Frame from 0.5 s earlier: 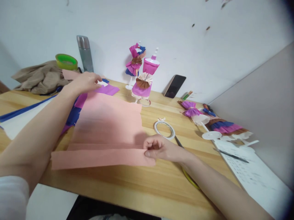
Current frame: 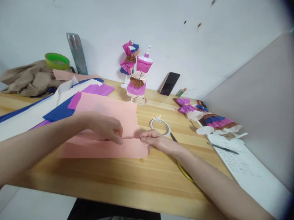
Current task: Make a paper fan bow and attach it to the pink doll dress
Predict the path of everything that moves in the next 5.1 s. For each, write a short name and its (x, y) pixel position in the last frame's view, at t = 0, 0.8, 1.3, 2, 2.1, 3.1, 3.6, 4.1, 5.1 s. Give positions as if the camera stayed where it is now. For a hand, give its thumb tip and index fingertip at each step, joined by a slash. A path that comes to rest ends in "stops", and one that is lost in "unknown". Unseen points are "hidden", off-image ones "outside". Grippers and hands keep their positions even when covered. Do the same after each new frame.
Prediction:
peach-pink crepe paper sheet: (106, 126) (107, 134) (109, 130) (107, 132) (106, 133) (105, 141) (105, 141) (105, 141) (109, 137)
right hand: (139, 140)/(144, 146) (139, 145)/(143, 145) (138, 142)/(146, 144) (138, 141)/(147, 144) (139, 145)/(145, 146) (149, 154)/(140, 149) (148, 158)/(149, 161) (144, 138)/(148, 143) (147, 128)/(149, 132)

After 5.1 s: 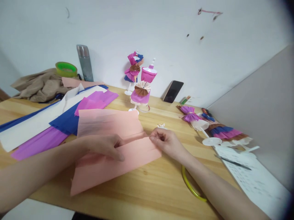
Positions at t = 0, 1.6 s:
peach-pink crepe paper sheet: (112, 145) (114, 140)
right hand: (151, 138)/(153, 142) (153, 134)/(149, 129)

